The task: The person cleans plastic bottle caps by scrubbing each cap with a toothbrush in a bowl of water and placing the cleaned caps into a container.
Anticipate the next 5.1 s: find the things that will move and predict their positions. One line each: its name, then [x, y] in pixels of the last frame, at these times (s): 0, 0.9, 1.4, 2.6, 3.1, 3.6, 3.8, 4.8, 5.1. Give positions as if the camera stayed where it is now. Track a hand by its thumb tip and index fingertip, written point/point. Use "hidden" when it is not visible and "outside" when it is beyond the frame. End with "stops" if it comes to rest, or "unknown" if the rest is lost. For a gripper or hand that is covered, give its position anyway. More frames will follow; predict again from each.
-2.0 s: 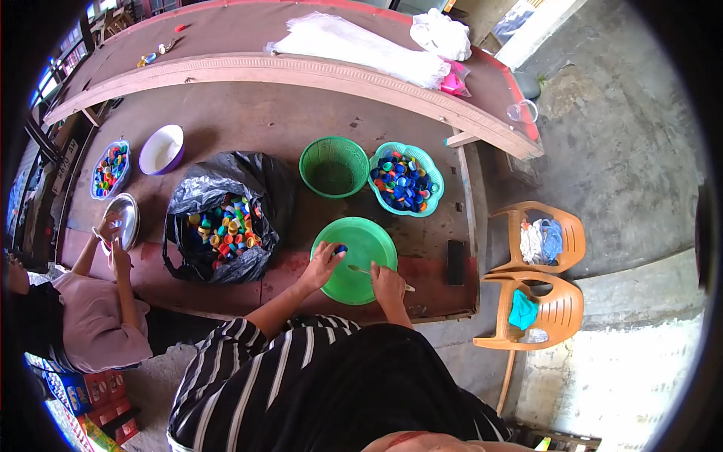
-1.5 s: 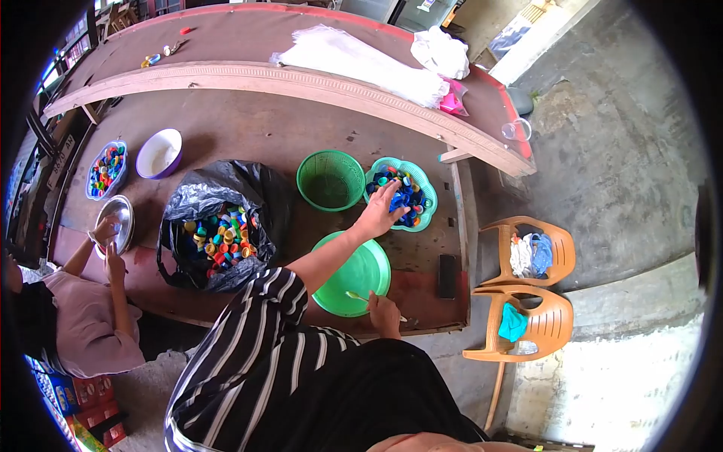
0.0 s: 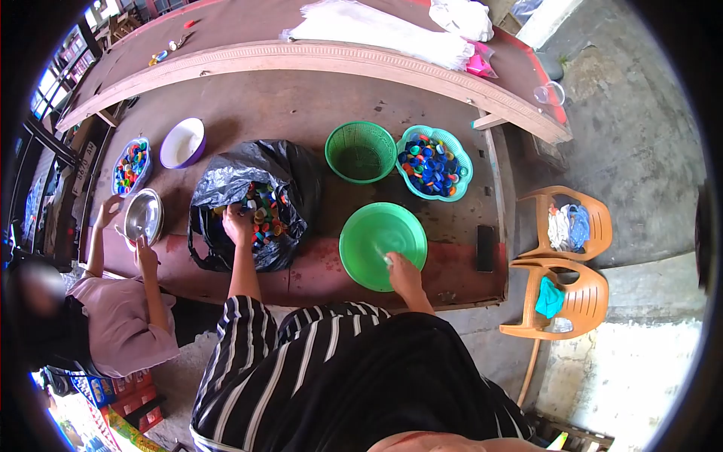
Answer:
light green and white toothbrush: [390, 262] [405, 256] [403, 255] [404, 253] [395, 259] [398, 261] [393, 262] [403, 256] [401, 254]
left hand: [250, 210]/[239, 207] [369, 258]/[369, 242] [365, 256]/[364, 245] stops
right hand: [392, 267]/[390, 259] [404, 247]/[405, 263] [401, 245]/[406, 261] [402, 244]/[407, 263] [391, 250]/[399, 259] [396, 246]/[404, 266] [392, 245]/[400, 267] [400, 244]/[403, 264] [396, 241]/[400, 263]

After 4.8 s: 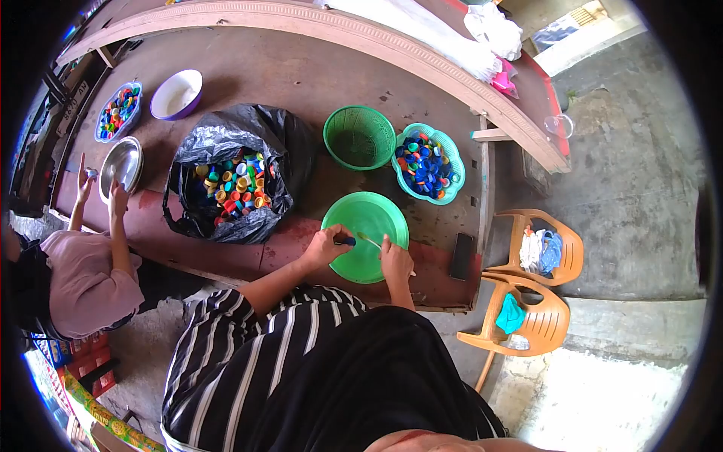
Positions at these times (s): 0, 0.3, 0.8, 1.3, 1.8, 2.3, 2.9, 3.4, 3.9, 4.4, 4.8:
left hand: [350, 248]/[349, 237] [348, 248]/[346, 236] [345, 242]/[342, 232] [347, 244]/[344, 232] [345, 242]/[343, 231] [347, 244]/[347, 233] [348, 230]/[351, 228] [351, 235]/[353, 235] [354, 231]/[358, 237] [342, 226]/[349, 229] [346, 231]/[350, 240]

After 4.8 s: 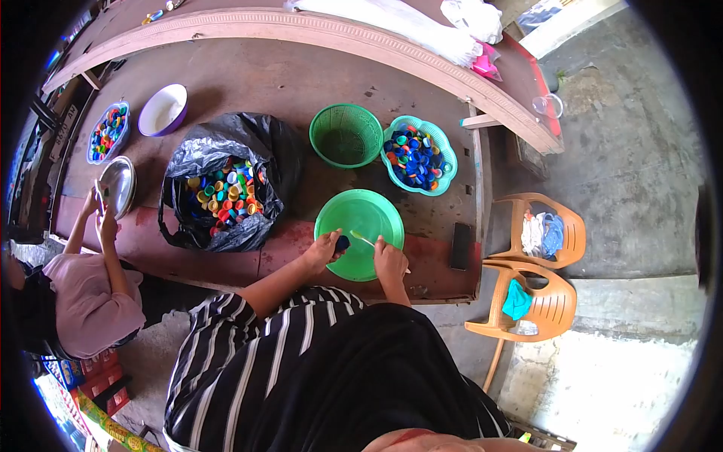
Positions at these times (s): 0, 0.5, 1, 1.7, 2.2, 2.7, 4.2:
left hand: [339, 231]/[344, 239] [342, 228]/[348, 242] [341, 229]/[345, 242] [343, 231]/[349, 246] [340, 230]/[346, 248] [341, 230]/[347, 249] [349, 245]/[348, 232]
right hand: [377, 239]/[378, 256] [378, 238]/[380, 254] [379, 239]/[381, 256] [378, 239]/[382, 257] [377, 238]/[380, 254] [377, 238]/[380, 254] [378, 260]/[375, 239]

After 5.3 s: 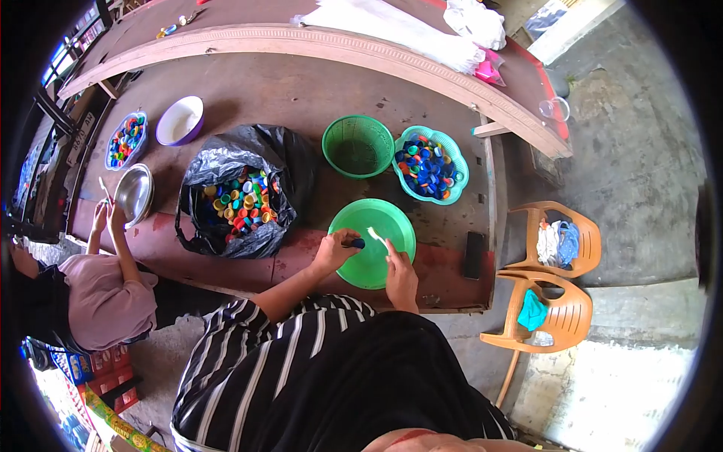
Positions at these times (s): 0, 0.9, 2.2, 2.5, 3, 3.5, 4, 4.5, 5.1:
light green and white toothbrush: [387, 246] [388, 252] [414, 263] [424, 267] [407, 262] [377, 260] [376, 257] [377, 245] [385, 252]
dark blue bottle cap: [358, 243] [362, 237] [396, 213] [433, 178] hidden hidden hidden hidden hidden
orange-red bottle cap: hidden hidden hidden hidden hidden hidden [244, 213] [349, 233] [356, 242]
left hand: [359, 250]/[356, 237] [366, 244]/[366, 233] [399, 214]/[397, 204] [440, 184]/[429, 170] [311, 241]/[309, 236] [259, 220]/[255, 211] [250, 212]/[247, 212] [357, 239]/[356, 235] [358, 240]/[361, 240]
right hand: [389, 262]/[386, 243] [395, 268]/[392, 249] [419, 275]/[416, 260] [429, 278]/[427, 263] [415, 271]/[410, 258] [384, 268]/[380, 255] [383, 268]/[377, 252] [384, 264]/[382, 241] [389, 264]/[384, 245]

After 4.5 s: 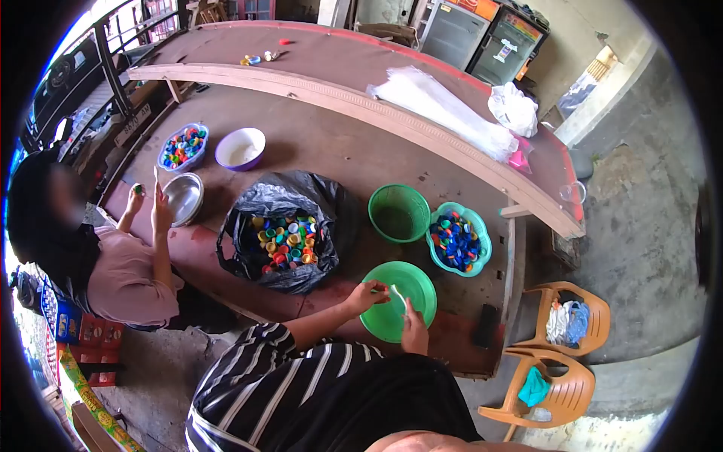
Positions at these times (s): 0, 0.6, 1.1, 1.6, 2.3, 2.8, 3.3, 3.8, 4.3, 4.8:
light green and white toothbrush: [404, 302] [409, 310] [401, 306] [402, 304] [414, 307] [413, 304] [417, 308] [425, 313] [419, 313] [396, 304]
orange-red bottle cap: [381, 288] [385, 297] [385, 295] [382, 292] [396, 292] [397, 292] [400, 293] [456, 254] hidden hidden
left hand: [387, 294]/[386, 291] [387, 296]/[389, 296] [387, 292]/[389, 293] [386, 300]/[387, 292] [394, 285]/[397, 290] [395, 289]/[397, 293] [397, 294]/[397, 291] [454, 263]/[459, 254] [400, 276]/[404, 267] [292, 248]/[289, 238]
right hand: [407, 319]/[409, 299] [410, 321]/[409, 304] [402, 324]/[405, 304] [407, 318]/[404, 299] [411, 321]/[415, 301] [411, 322]/[416, 302] [416, 327]/[421, 306] [425, 329]/[428, 313] [421, 326]/[424, 311] [401, 316]/[400, 302]

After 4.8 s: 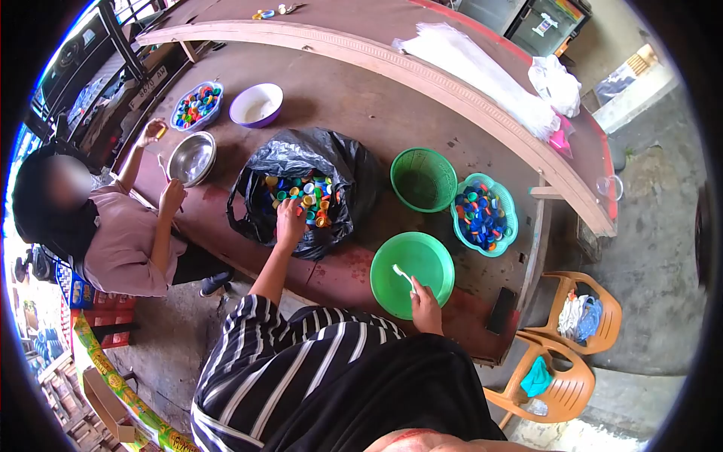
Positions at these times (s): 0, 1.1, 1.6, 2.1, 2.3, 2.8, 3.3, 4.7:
light green and white toothbrush: [411, 280] [420, 283] [427, 284] [430, 286] [437, 284] [431, 281] [433, 286] [424, 285]
golden yellow bottle cap: hidden [320, 205] [402, 265] [411, 268] [410, 267] [406, 263] stops
left hand: [305, 211]/[301, 200] [327, 210]/[321, 202] [406, 274]/[401, 260] [413, 276]/[412, 255] [412, 276]/[412, 253] [408, 272]/[408, 249] [413, 273]/[411, 260] [409, 260]/[410, 259]
right hand: [414, 294]/[415, 279] [422, 294]/[422, 277] [422, 306]/[429, 285] [426, 307]/[432, 286] [430, 305]/[436, 284] [429, 300]/[433, 279] [432, 302]/[436, 282] [423, 309]/[429, 286]

